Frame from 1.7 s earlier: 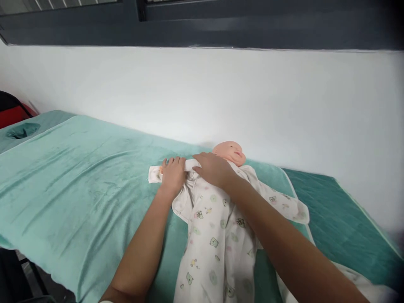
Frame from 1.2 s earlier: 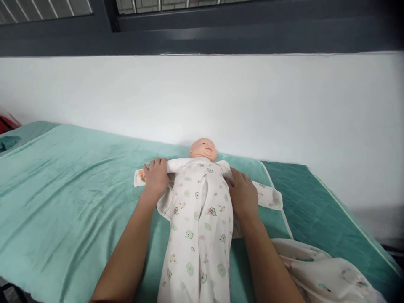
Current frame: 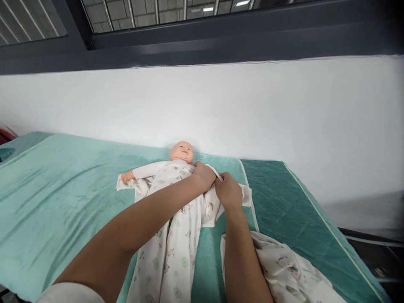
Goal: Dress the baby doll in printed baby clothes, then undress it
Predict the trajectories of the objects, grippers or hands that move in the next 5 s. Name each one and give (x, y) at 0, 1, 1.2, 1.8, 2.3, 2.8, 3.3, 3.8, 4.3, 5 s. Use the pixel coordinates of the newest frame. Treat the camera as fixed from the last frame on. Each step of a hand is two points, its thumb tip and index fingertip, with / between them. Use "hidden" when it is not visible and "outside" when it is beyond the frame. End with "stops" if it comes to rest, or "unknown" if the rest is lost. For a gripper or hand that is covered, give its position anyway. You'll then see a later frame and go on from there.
baby doll with white cloth body: (174, 181) (162, 185) (163, 187) (171, 189) stops
white baby pants with pale green print: (170, 240) (170, 240) (170, 240) (162, 225) (161, 235) (161, 238) (161, 247) (159, 253) (160, 258) (161, 245)
white baby shirt with pale green print: (213, 199) (202, 198) (208, 195) stops
left hand: (207, 183)/(209, 180) (188, 170)/(194, 166) (194, 173)/(199, 169) (161, 174)/(164, 169) (164, 178)/(161, 175) (166, 179)/(156, 185) (164, 180)/(151, 186) (153, 193)/(149, 200) (145, 208)/(146, 211) (153, 189)/(152, 199)
right hand: (219, 178)/(218, 177) (230, 177)/(229, 172) (238, 180)/(238, 170) (181, 176)/(182, 171) (173, 182)/(180, 178) (174, 186)/(180, 190) (196, 200)/(198, 206) (184, 209)/(192, 213) (181, 219)/(192, 221) (176, 229)/(189, 216)

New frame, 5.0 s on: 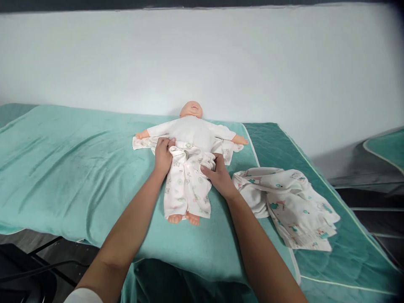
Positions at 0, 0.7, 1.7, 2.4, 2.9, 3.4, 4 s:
white baby pants with pale green print: (188, 180) (188, 188) (186, 194) (187, 201) (185, 217) outside hidden
left hand: (174, 139)/(173, 150) (170, 168)/(173, 174) (177, 214)/(172, 192) (182, 222)/(175, 189) (171, 237)/(175, 208) outside/(151, 281) unknown
right hand: (201, 166)/(208, 159) (203, 165)/(207, 163) (194, 192)/(201, 183) (187, 224)/(196, 204) (196, 230)/(204, 226) unknown

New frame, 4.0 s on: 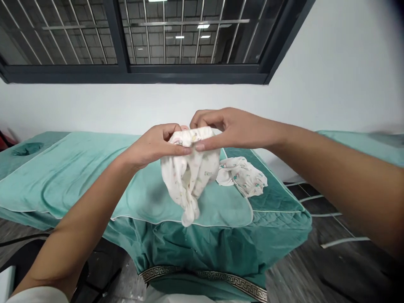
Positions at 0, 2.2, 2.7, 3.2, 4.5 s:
baby doll with white cloth body: hidden (185, 146) (142, 145) (135, 147) (134, 146)
white baby pants with pale green print: (189, 168) (166, 183) (166, 183) (166, 183) (187, 164)
white baby shirt with pale green print: (205, 153) (205, 153) (205, 153) (205, 153) (199, 180)
left hand: (194, 151)/(185, 146) (181, 142)/(181, 145) (136, 143)/(140, 147) (129, 147)/(131, 154) (176, 156)/(181, 146)
right hand: (197, 139)/(203, 133) (182, 130)/(189, 130) unknown

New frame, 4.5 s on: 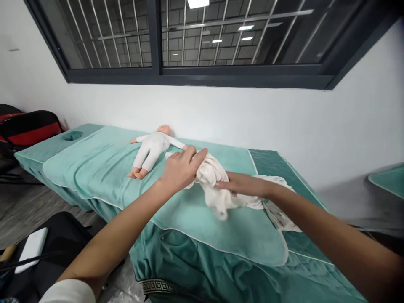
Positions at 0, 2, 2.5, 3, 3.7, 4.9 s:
white baby pants with pale green print: (208, 173) (59, 238) stops
white baby shirt with pale green print: (220, 194) (62, 234) stops
white baby shirt with teal print: (262, 192) (262, 192) (262, 192) (261, 191) (241, 178) (241, 182)
white baby pants with teal print: (283, 215) (283, 215) (283, 215) (283, 215) (276, 201) (304, 217)
left hand: (196, 161)/(204, 150) (80, 224)/(79, 221) (187, 193)/(189, 186) (255, 190)/(254, 183) (225, 168)/(231, 167) (217, 169)/(221, 168)

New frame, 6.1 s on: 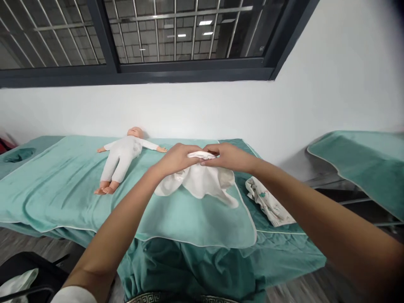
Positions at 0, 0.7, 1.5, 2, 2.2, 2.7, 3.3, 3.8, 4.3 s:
white baby shirt with teal print: (201, 177) (187, 176) (187, 179) (195, 189) (191, 194) (187, 185) (187, 174) stops
left hand: (201, 158)/(204, 159) (158, 153)/(167, 145) (160, 157)/(164, 153) (152, 171)/(149, 178) (156, 168)/(153, 171) (178, 175)/(179, 170) (179, 162)/(176, 155) (179, 163)/(174, 158) (178, 183)/(176, 180)
right hand: (201, 163)/(202, 159) (214, 155)/(209, 154) (221, 161)/(215, 161) (231, 168)/(230, 165) (220, 167)/(220, 168) (190, 174)/(191, 169) (190, 163)/(195, 156) (190, 164)/(195, 158) (201, 188)/(203, 183)

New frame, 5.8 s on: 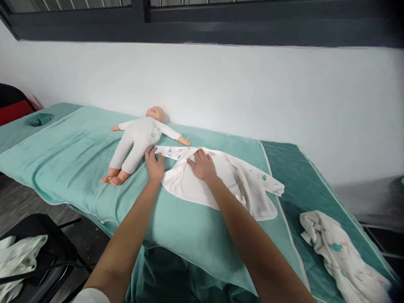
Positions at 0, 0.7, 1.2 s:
left hand: (158, 154)/(158, 148) (166, 168)/(169, 167) (171, 171)/(170, 170)
right hand: (189, 159)/(195, 152) (213, 170)/(222, 162) (210, 182)/(218, 172)

